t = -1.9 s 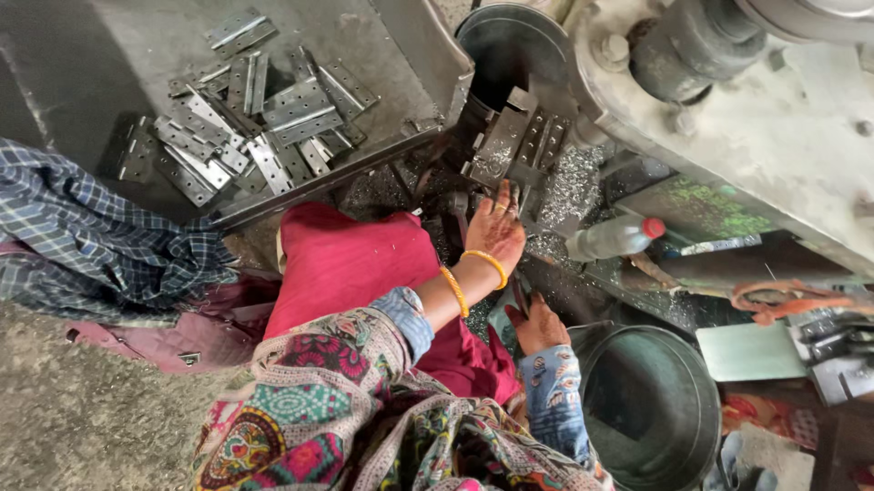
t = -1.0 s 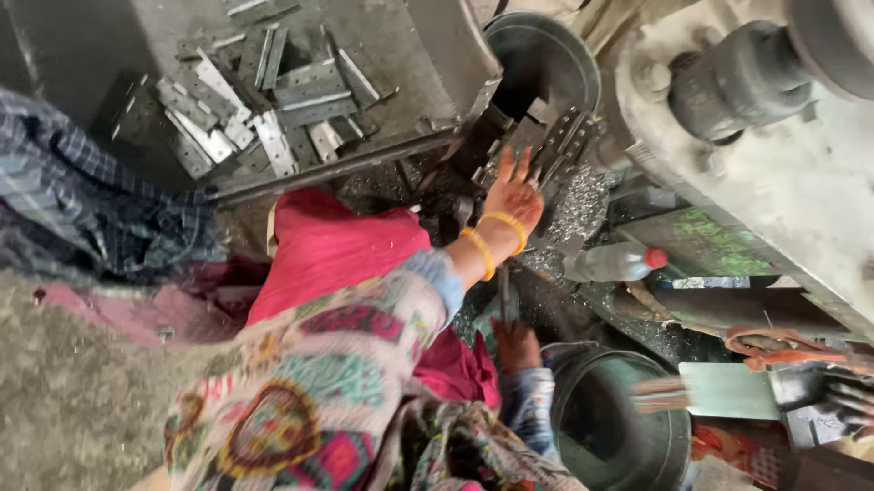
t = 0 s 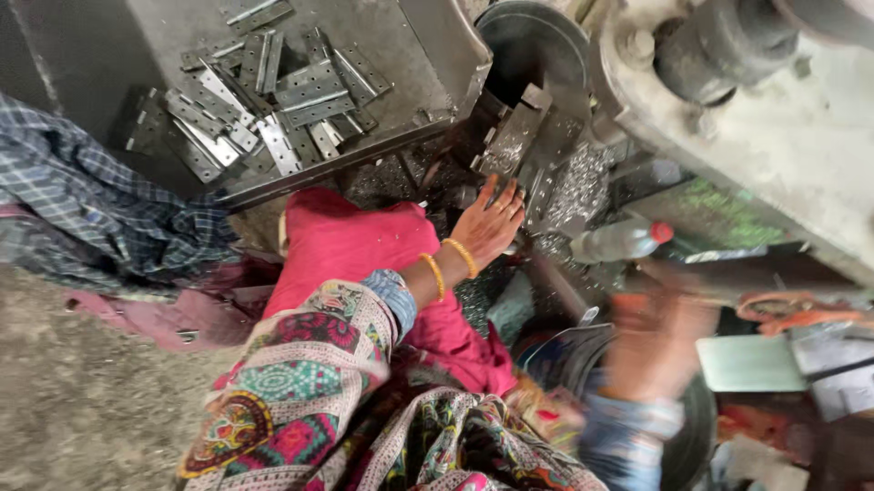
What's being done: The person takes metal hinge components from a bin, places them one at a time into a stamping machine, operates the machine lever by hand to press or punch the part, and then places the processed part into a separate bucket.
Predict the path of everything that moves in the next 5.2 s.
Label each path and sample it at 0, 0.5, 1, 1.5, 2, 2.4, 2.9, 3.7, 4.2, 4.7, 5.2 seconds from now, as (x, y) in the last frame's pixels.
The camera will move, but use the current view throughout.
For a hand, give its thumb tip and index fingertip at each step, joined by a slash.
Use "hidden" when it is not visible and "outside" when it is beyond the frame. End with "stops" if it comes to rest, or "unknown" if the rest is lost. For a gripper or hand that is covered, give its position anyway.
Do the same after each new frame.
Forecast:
bent metal lever handle: (560, 284) (560, 284) (560, 284) (560, 284) (560, 284) (560, 284) (574, 252) (525, 278) (530, 277) (520, 279) (521, 278)
steel hinge: (516, 191) hidden hidden hidden hidden hidden (544, 169) (546, 158) (556, 159) (550, 157) (562, 133)
left hand: (514, 226)/(520, 204) (562, 190)/(559, 188) (520, 232)/(526, 213) (535, 187)/(539, 172) (505, 211)/(510, 193) (547, 210)/(539, 182) (537, 191)/(538, 163) (530, 183)/(534, 161) (536, 188)/(541, 170) (520, 153)/(530, 125) (530, 147)/(541, 122)
right hand: (652, 303)/(648, 289) (548, 385)/(554, 378) (500, 406)/(508, 401) (491, 434)/(500, 431) (504, 412)/(515, 412) (531, 353)/(548, 353) (564, 268)/(582, 252) (509, 301)/(526, 303) (511, 298)/(524, 304) stops

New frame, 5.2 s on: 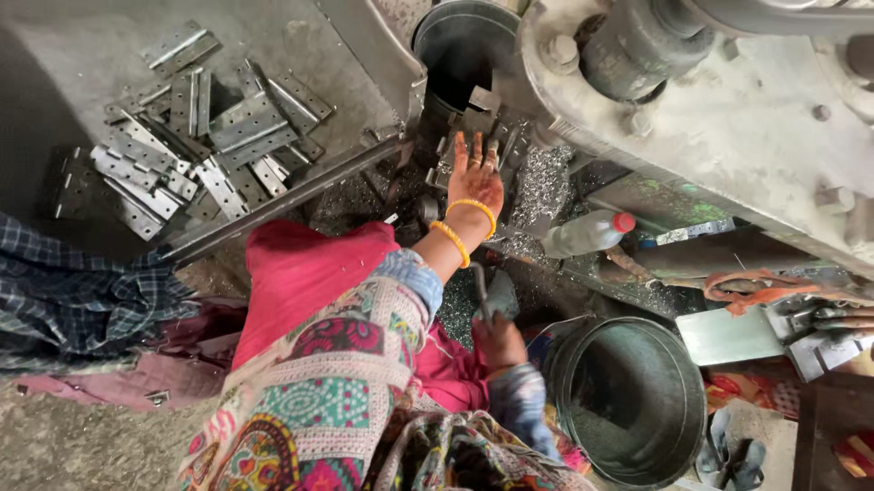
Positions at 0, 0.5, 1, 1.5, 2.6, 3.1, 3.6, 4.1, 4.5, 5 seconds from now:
steel hinge: (250, 131) (250, 131) (227, 131) (476, 173) (474, 162) (497, 150) (481, 208) (493, 200) (482, 173) (485, 160)
left hand: (470, 165)/(477, 139) (480, 161)/(487, 133) (247, 134)/(237, 115) (482, 192)/(487, 167) (454, 165)/(456, 142) (486, 173)/(493, 150) (461, 235)/(471, 215) (484, 220)/(485, 190) (480, 204)/(485, 181) (485, 193)/(490, 177)
right hand: (475, 319)/(489, 321) (478, 322)/(490, 329) (506, 305)/(519, 295) (489, 305)/(511, 296) (476, 318)/(488, 326) (476, 323)/(491, 330) (484, 314)/(495, 314) (483, 310)/(499, 312) (472, 317)/(486, 324) (477, 315)/(487, 324)

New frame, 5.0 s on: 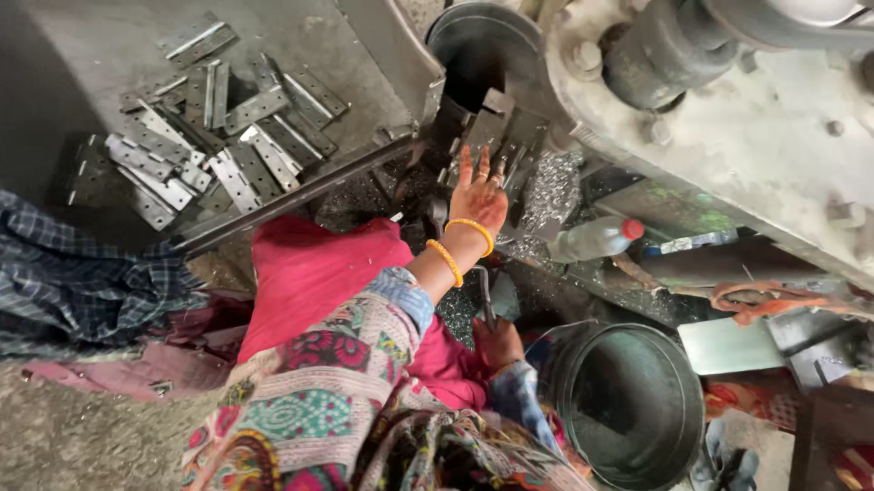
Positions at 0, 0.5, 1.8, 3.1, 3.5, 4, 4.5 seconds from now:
bent metal lever handle: (486, 297) (490, 293) (522, 318) (503, 299) (499, 300) (499, 293) (487, 304)
steel hinge: (255, 109) (255, 109) (465, 243) (507, 196) (510, 177) (501, 176) (500, 170)
left hand: (496, 197)/(502, 181) (490, 183)/(495, 159) (470, 248)/(461, 232) (510, 236)/(498, 195) (514, 236)/(518, 190) (501, 214)/(499, 179) (479, 201)/(480, 176)
right hand: (481, 319)/(490, 328) (484, 324)/(499, 331) (462, 271)/(480, 248) (493, 320)/(513, 312) (491, 321)/(512, 306) (491, 319)/(507, 315) (478, 320)/(490, 325)

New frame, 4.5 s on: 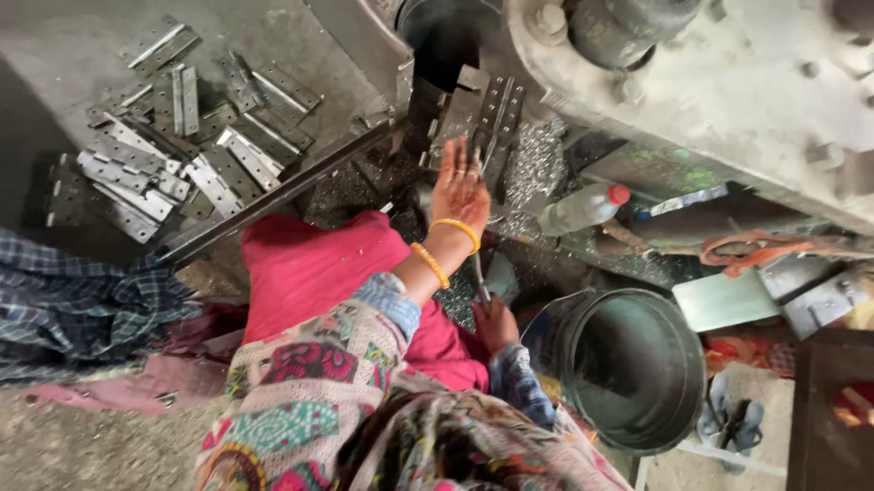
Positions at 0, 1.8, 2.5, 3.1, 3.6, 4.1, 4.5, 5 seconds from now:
bent metal lever handle: (481, 284) (484, 287) (481, 286) (495, 283) (496, 298) (485, 280) (479, 281) (479, 291)
steel hinge: (478, 147) (487, 146) (491, 134) (486, 166) (496, 172) (486, 162) stops
left hand: (462, 182)/(461, 156) (459, 169)/(463, 139) (463, 146)/(467, 121) (486, 211)/(482, 176) (510, 202)/(502, 193) (478, 189)/(475, 171) (470, 202)/(473, 172) (443, 168)/(437, 143)
right hand: (473, 300)/(487, 305) (474, 311)/(486, 315) (476, 307)/(491, 307) (486, 307)/(509, 298) (485, 309)/(503, 297) (476, 302)/(493, 300) (473, 300)/(483, 304) (470, 308)/(484, 318)

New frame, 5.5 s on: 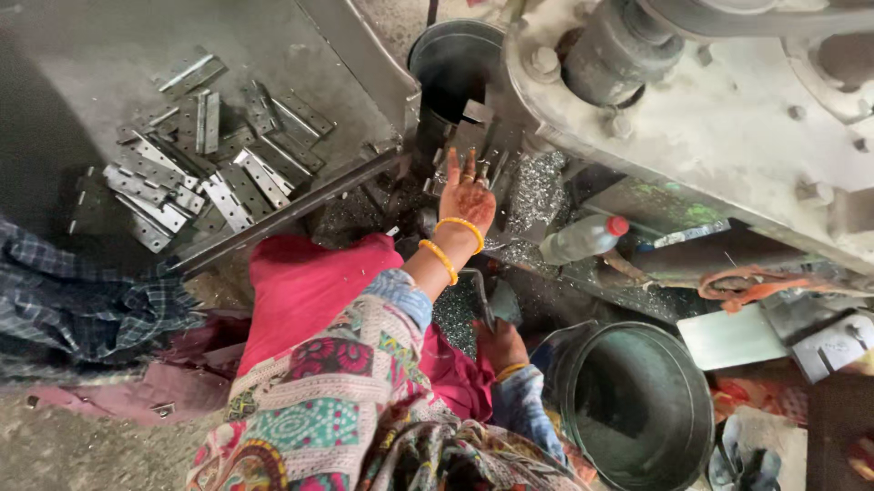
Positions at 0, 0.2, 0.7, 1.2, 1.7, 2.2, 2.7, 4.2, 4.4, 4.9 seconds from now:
bent metal lever handle: (483, 300) (483, 299) (493, 318) (492, 286) (486, 268) (531, 282) (512, 287) (485, 312) (484, 313) (495, 304)
steel hinge: (490, 166) (497, 148) (509, 150) hidden hidden hidden hidden hidden hidden hidden
steel hinge: (302, 117) (302, 117) (302, 117) (302, 117) (303, 125) (426, 247) (477, 200) (499, 161) (501, 159) (511, 184)
left hand: (477, 196)/(477, 184) (485, 181)/(486, 159) (497, 185)/(495, 158) (264, 120)/(246, 103) (300, 123)/(297, 111) (427, 261)/(428, 241) (482, 228)/(478, 223) (489, 191)/(491, 169) (490, 190)/(488, 163) (516, 218)/(514, 208)
right hand: (477, 324)/(487, 329) (477, 319)/(490, 326) (469, 326)/(481, 330) (508, 290)/(526, 286) (498, 273)/(517, 267) (434, 280)/(431, 253) (510, 301)/(531, 295) (481, 334)/(492, 338) (477, 336)/(491, 337) (490, 317)/(509, 305)

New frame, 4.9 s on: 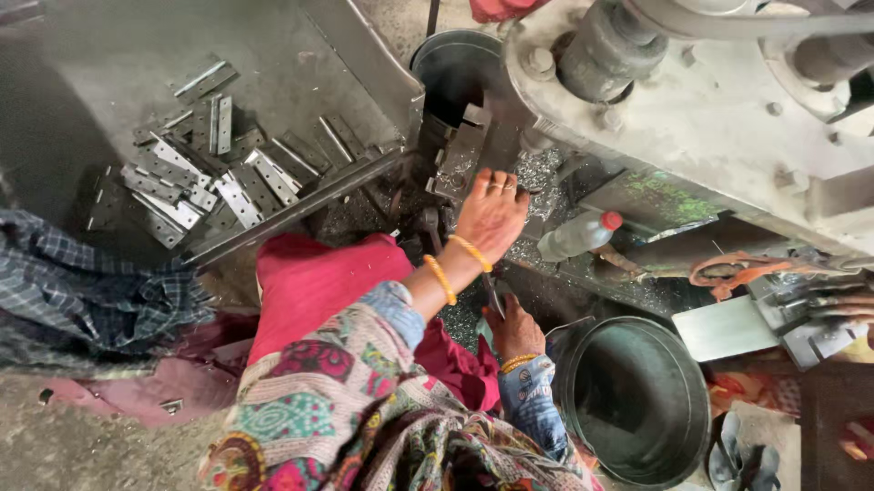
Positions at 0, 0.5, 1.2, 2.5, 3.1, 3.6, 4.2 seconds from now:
steel hinge: (505, 175) (480, 188) (485, 163) hidden hidden hidden hidden
steel hinge: (341, 138) (341, 138) (341, 138) (325, 122) (332, 139) (470, 170) (474, 181)
left hand: (511, 208)/(509, 198) (472, 214)/(475, 190) (467, 187)/(475, 160) (341, 130)/(326, 116) (361, 152)/(319, 112) (477, 203)/(480, 175) (478, 223)/(475, 208)
right hand: (488, 307)/(506, 295) (488, 313)/(504, 300) (478, 318)/(491, 322) (491, 324)/(505, 323) (494, 321)/(505, 320) (484, 309)/(501, 304) (476, 317)/(491, 319)

